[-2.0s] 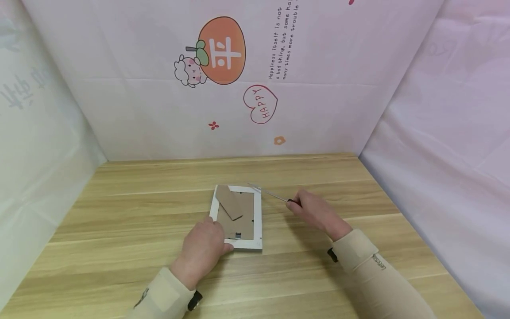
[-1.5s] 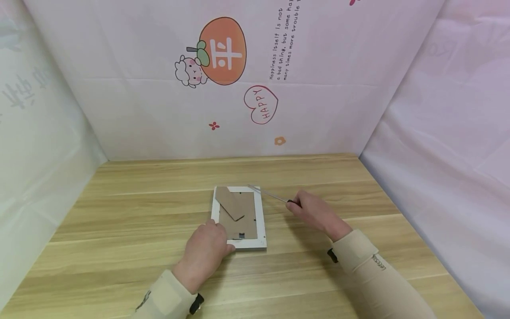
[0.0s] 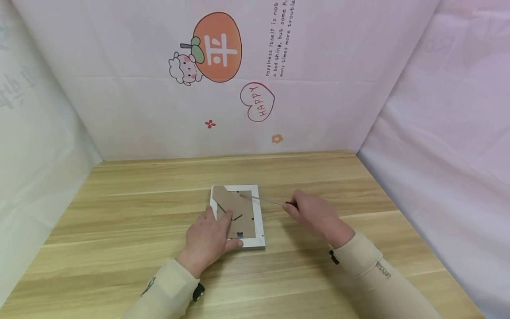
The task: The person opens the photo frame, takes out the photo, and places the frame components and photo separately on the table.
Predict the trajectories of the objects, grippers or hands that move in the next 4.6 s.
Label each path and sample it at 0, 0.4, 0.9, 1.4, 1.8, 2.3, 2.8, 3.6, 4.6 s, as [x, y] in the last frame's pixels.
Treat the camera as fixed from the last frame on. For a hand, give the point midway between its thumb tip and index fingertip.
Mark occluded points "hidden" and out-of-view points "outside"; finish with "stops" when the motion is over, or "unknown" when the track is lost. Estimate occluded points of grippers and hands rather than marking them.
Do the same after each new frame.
black-handled screwdriver: [278, 203] [278, 204] [276, 204] [275, 204] [275, 195] [275, 190] [275, 199] [276, 198] [275, 191]
right hand: [295, 209] [295, 210] [292, 212] [290, 211] [291, 198] [290, 191] [293, 206] [292, 201] [292, 192]

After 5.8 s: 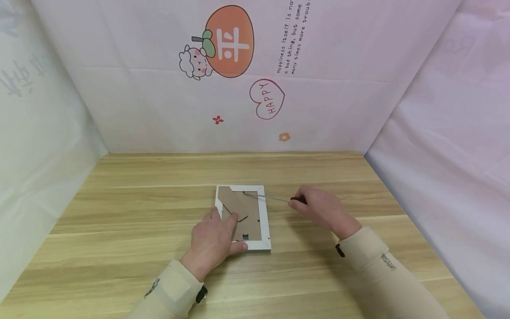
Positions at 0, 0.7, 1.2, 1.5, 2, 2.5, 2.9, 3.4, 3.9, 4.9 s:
black-handled screwdriver: [283, 199] [282, 190] [282, 182] [281, 179] [281, 174] [283, 181] [282, 185] [280, 183] [280, 175] [285, 187]
right hand: [298, 205] [298, 193] [295, 182] [295, 176] [294, 172] [299, 181] [298, 187] [295, 182] [293, 173] [304, 193]

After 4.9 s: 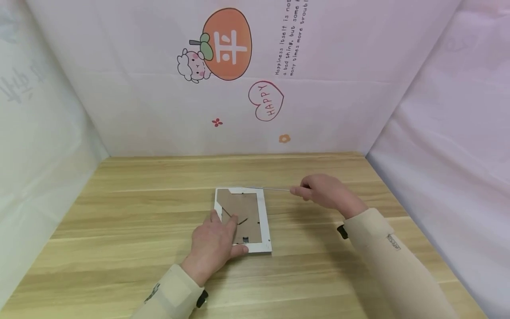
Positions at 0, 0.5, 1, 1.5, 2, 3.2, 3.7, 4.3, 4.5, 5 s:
black-handled screwdriver: [284, 190] [282, 189] [283, 191] [284, 192] [286, 194] [286, 198] stops
left hand: [246, 234] [246, 235] [246, 237] [246, 237] [227, 222] [234, 226] [234, 234] [235, 229] [237, 231] [239, 237]
right hand: [303, 195] [302, 196] [301, 199] [303, 200] [304, 201] [303, 204] [302, 205] stops

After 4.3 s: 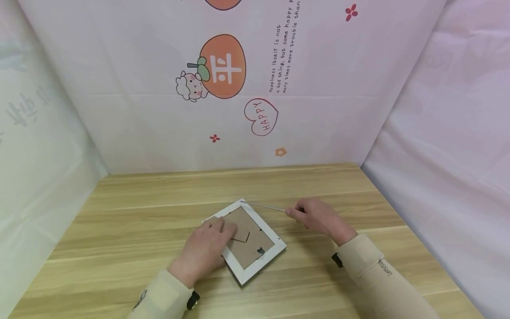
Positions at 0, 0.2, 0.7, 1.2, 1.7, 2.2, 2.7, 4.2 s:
white photo frame: [242, 239] [243, 239] [243, 240] [246, 243] [246, 242] [247, 241] [242, 235] [232, 229]
left hand: [232, 241] [234, 243] [236, 248] [238, 255] [237, 251] [239, 253] [236, 254] [234, 249]

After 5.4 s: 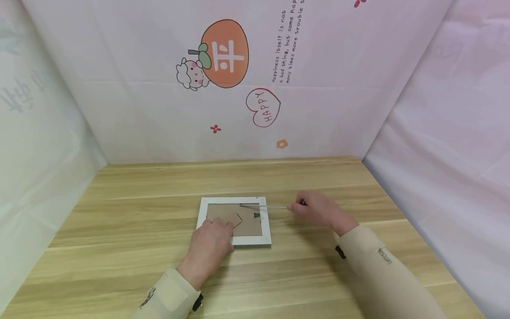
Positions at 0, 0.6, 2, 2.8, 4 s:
black-handled screwdriver: [283, 207] [283, 210] [280, 194] [285, 204] [276, 195]
right hand: [298, 209] [299, 213] [295, 194] [299, 205] [290, 196]

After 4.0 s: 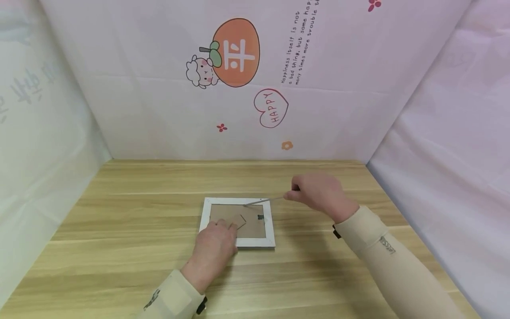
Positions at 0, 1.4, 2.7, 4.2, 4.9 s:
black-handled screwdriver: [283, 197] [279, 181] [318, 168] [328, 197] [327, 199]
right hand: [297, 198] [290, 178] [330, 178] [342, 209] [341, 212]

